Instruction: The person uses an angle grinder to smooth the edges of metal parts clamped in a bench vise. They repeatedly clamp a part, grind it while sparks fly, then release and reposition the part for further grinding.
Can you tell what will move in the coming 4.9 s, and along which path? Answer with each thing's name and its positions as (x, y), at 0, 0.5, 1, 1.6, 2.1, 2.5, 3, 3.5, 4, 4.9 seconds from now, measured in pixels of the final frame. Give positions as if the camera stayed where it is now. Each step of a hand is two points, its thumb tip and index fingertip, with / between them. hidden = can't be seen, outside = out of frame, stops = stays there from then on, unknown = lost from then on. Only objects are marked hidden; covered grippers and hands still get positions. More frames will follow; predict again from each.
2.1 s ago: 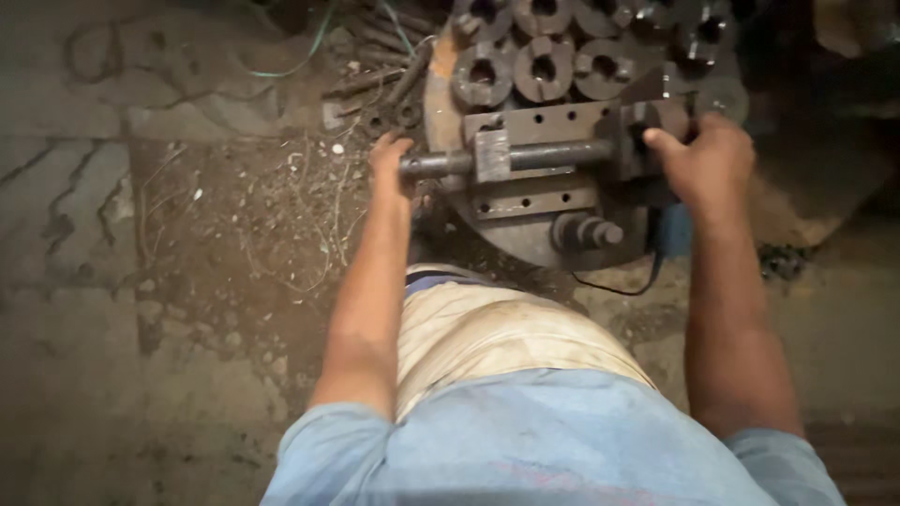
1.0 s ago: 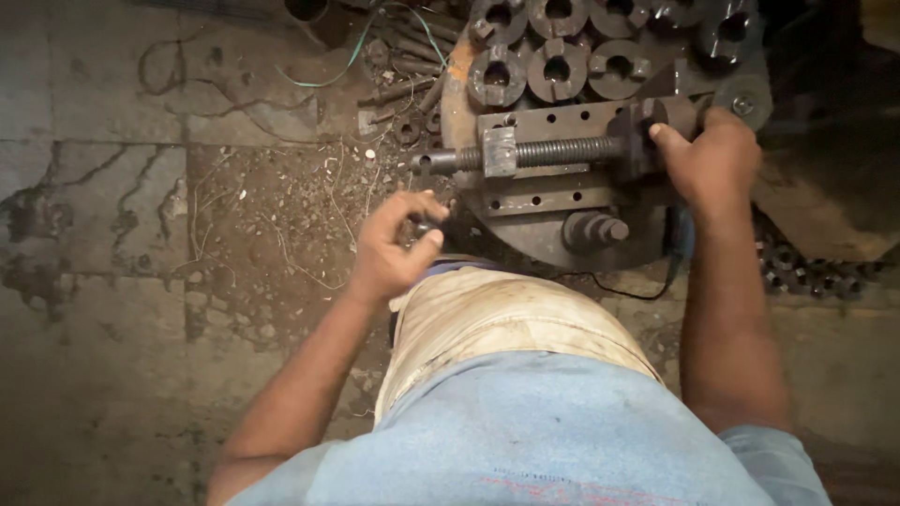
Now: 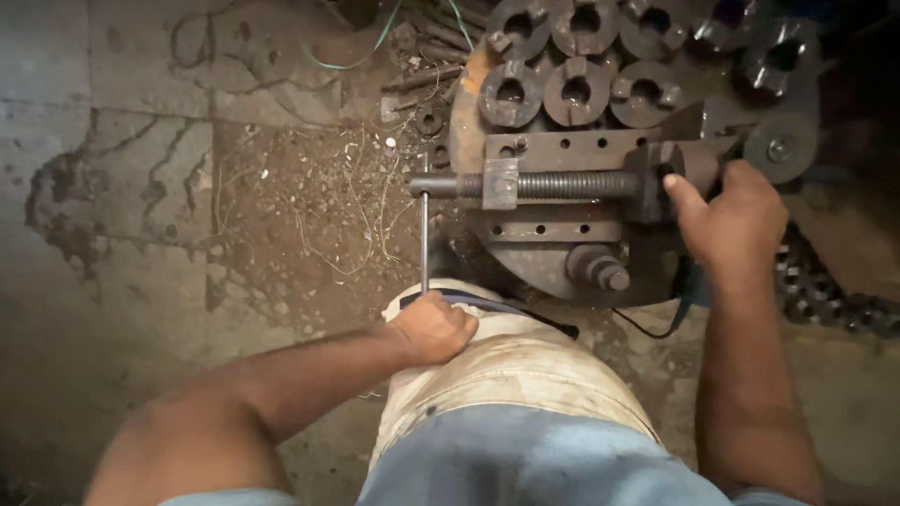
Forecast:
thin metal handle rod: (425, 242) (436, 218) (450, 243) (480, 267) (467, 245) (447, 258) (467, 231) (502, 292) (431, 50) hidden
threaded vise screw: (526, 184) (539, 171) (554, 172) (554, 182) (572, 212) (552, 234) (567, 207) (563, 220) stops
left hand: (458, 336)/(455, 328) (475, 300)/(472, 281) (461, 271)/(432, 264) (478, 257)/(494, 247) (470, 306)/(469, 303) (461, 306)/(461, 296) (465, 277)/(465, 267) (454, 275)/(482, 274) (445, 80)/(447, 68) (446, 232)/(460, 180)
right hand: (668, 183)/(716, 191) (683, 168)/(738, 165) (409, 312)/(426, 279) (449, 268)/(464, 274) (446, 294)/(453, 292) (426, 278)/(446, 260) (424, 237)/(445, 230) (509, 392)/(543, 368) (450, 350)/(468, 361) (738, 347)/(765, 356)

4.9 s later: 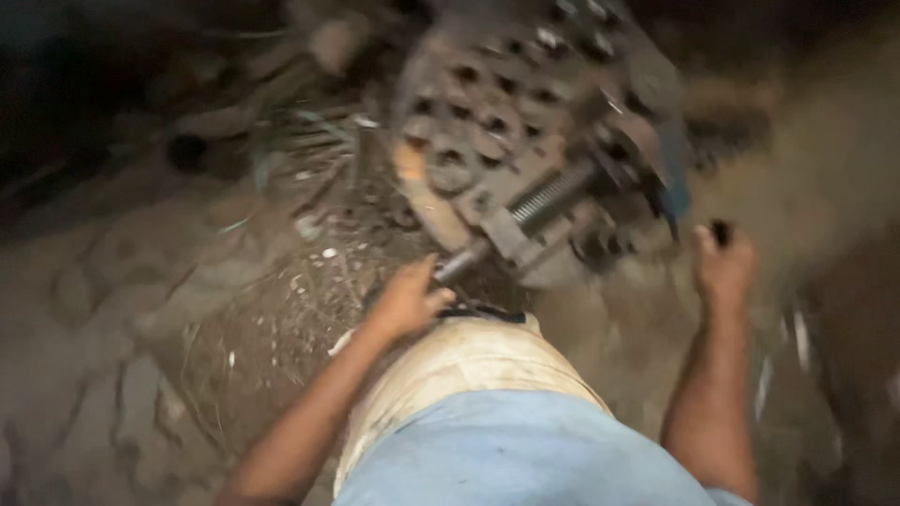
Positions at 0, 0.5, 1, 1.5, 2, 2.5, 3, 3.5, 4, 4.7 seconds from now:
angle grinder: (671, 162) (706, 228) (740, 294) (775, 359) (693, 474) outside (635, 495) (633, 388) (594, 282) (617, 252)
stepped metal shaft: (598, 239) (598, 239) (598, 239) (598, 239) (628, 267) (693, 222) (665, 114) (647, 123) stops
left hand: (451, 289)/(430, 244) (438, 265)/(435, 239) (439, 274)/(433, 251) (474, 261)/(466, 227) (626, 277)/(632, 272) (699, 220)/(702, 211) (686, 117)/(695, 109) (547, 304)/(578, 281) (530, 273)/(518, 264) (559, 242)/(547, 234)

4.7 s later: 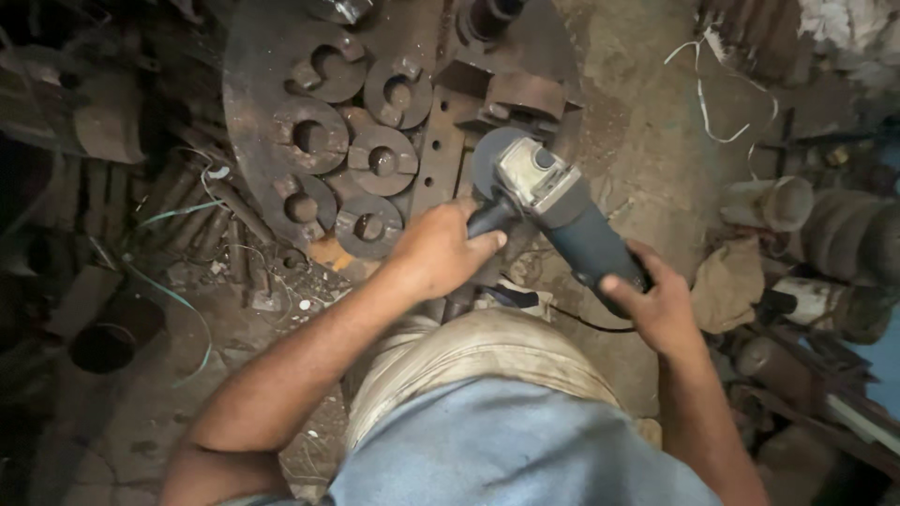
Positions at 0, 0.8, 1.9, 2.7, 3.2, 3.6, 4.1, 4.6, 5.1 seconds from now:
angle grinder: (560, 211) (569, 186) (581, 189) (576, 200) (563, 201) (553, 208) (599, 205) (588, 184) (572, 181)
left hand: (500, 240)/(480, 229) (508, 217)/(484, 200) (513, 232)/(502, 218) (508, 231)/(500, 218) (491, 228)/(485, 215) (492, 233)/(488, 219) (546, 231)/(523, 212) (545, 207)/(516, 174) (500, 222)/(498, 173)
right hand: (604, 283)/(627, 246) (610, 267)/(633, 226) (642, 271)/(653, 235) (631, 273)/(638, 235) (616, 272)/(621, 238) (610, 268)/(618, 234) (624, 294)/(666, 229) (611, 277)/(649, 212) (595, 278)/(632, 212)

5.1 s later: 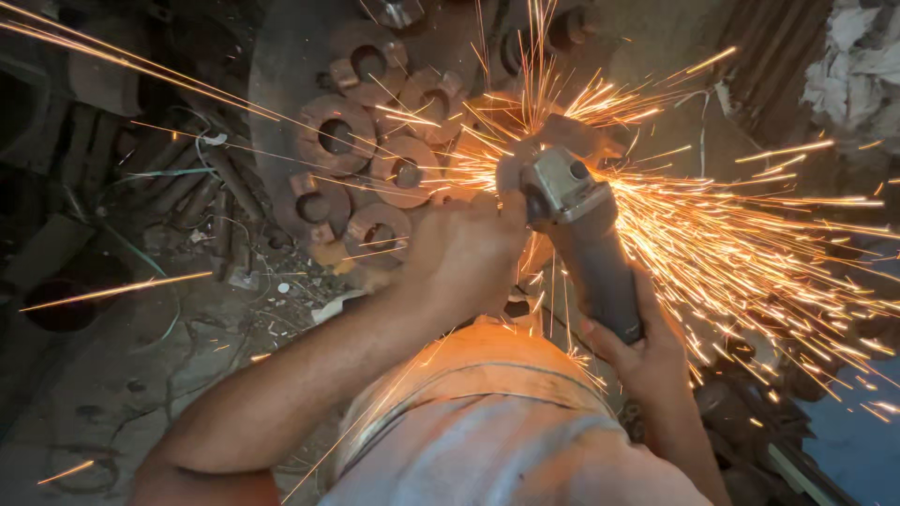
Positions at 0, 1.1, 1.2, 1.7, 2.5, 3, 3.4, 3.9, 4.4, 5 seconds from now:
angle grinder: (581, 225) (575, 232) (577, 238) (583, 260) (564, 229) (572, 217) (577, 219) (571, 220) (572, 216) (575, 210)
left hand: (498, 258)/(505, 204) (517, 248)/(510, 200) (518, 252)/(514, 215) (532, 266)/(511, 239) (506, 241)/(490, 208) (502, 232)/(491, 202) (501, 240)/(491, 218) (504, 228)/(486, 203) (509, 215)/(492, 193) (502, 213)/(495, 192)
right hand: (585, 327)/(634, 265) (576, 324)/(622, 266) (576, 328)/(624, 267) (582, 343)/(632, 292) (566, 324)/(615, 265) (571, 317)/(623, 253) (577, 319)/(629, 253) (569, 323)/(620, 256) (568, 318)/(621, 254) (572, 317)/(625, 250)

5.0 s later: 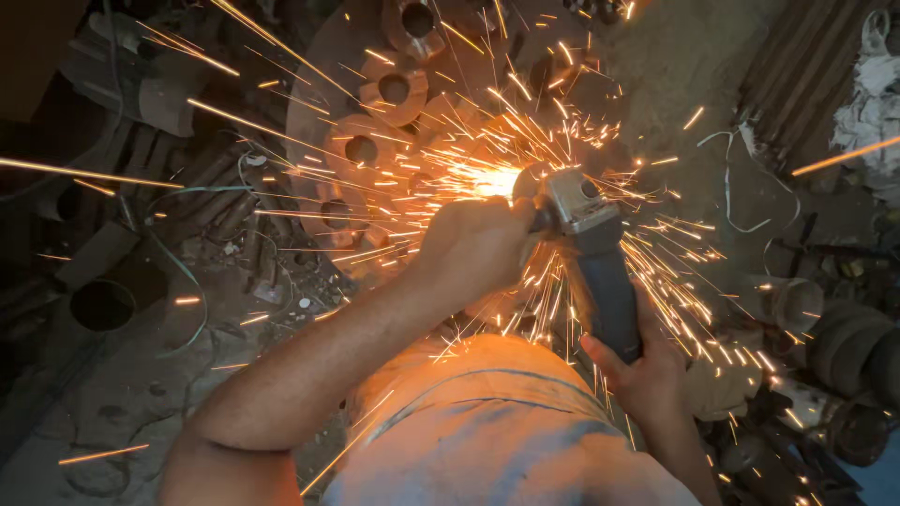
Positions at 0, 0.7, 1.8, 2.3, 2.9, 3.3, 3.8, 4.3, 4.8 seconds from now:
angle grinder: (591, 242) (593, 263) (589, 244) (594, 255) (556, 217) (536, 194) (526, 229) (524, 240) (530, 247)
left hand: (525, 241)/(519, 222) (540, 265)/(520, 244) (511, 249)/(514, 232) (532, 252)/(523, 221) (491, 224)/(477, 182) (466, 196)/(446, 165) (458, 240)/(443, 213) (460, 247)/(457, 187) (476, 247)/(461, 215)
right hand: (587, 341)/(637, 281) (597, 354)/(647, 306) (592, 343)/(641, 283) (597, 347)/(649, 296) (573, 324)/(621, 267) (549, 303)/(601, 244) (541, 337)/(591, 278) (528, 330)/(570, 279) (538, 328)/(582, 284)

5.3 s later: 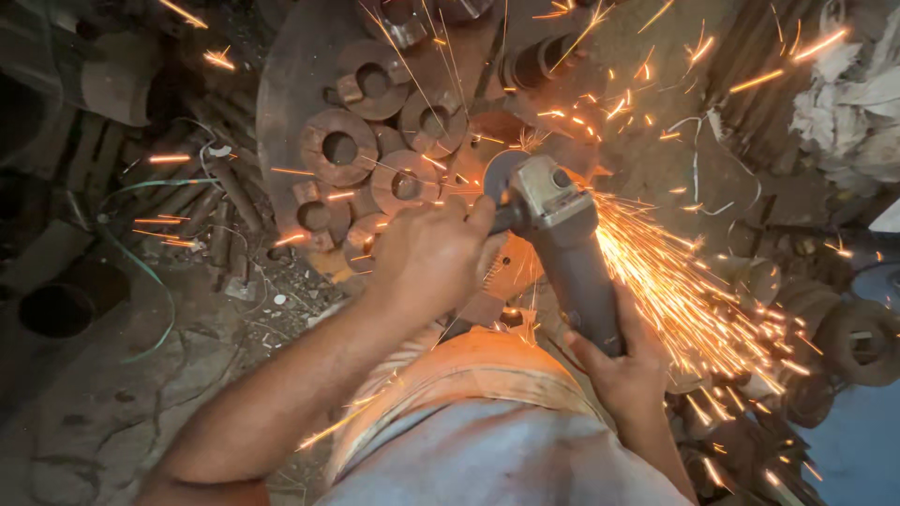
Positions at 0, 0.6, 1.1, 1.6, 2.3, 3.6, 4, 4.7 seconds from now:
angle grinder: (562, 236) (591, 237) (600, 243) (603, 247) (605, 256) (592, 252) (600, 265) (593, 255)
left hand: (505, 251)/(486, 217) (520, 256)/(496, 222) (528, 256)/(503, 230) (510, 250)/(500, 228) (537, 267)/(508, 237) (523, 272)/(500, 233) (530, 282)/(511, 240) (509, 266)/(505, 217)
right hand: (571, 341)/(618, 284) (603, 361)/(660, 292) (611, 363)/(667, 294) (617, 367)/(674, 294) (609, 369)/(663, 301) (603, 369)/(657, 300) (605, 381)/(662, 318) (593, 375)/(656, 318)

